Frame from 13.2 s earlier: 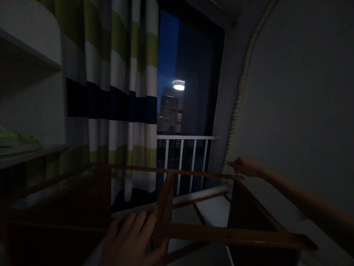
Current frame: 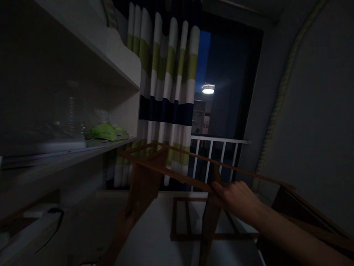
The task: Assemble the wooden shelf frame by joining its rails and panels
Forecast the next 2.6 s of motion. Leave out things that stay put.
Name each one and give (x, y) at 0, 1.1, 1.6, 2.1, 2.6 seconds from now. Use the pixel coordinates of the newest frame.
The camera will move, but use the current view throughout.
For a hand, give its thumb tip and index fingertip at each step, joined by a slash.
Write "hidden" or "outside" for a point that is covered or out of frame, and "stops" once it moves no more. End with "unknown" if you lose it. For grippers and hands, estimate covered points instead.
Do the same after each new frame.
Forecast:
wooden shelf unit with three panels: (211, 208) (229, 202) (233, 193) (247, 205) (241, 221)
right hand: (216, 193)/(217, 191) (258, 178)/(255, 176) (277, 175)/(274, 173) (304, 191)/(300, 193) (301, 220)/(295, 219)

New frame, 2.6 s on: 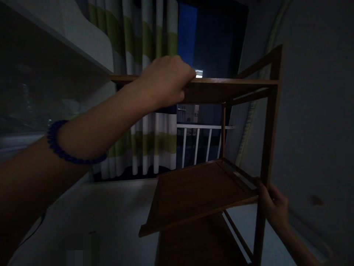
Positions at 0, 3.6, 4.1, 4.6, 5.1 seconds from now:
wooden shelf unit with three panels: (205, 191) hidden hidden (235, 194) (232, 186)

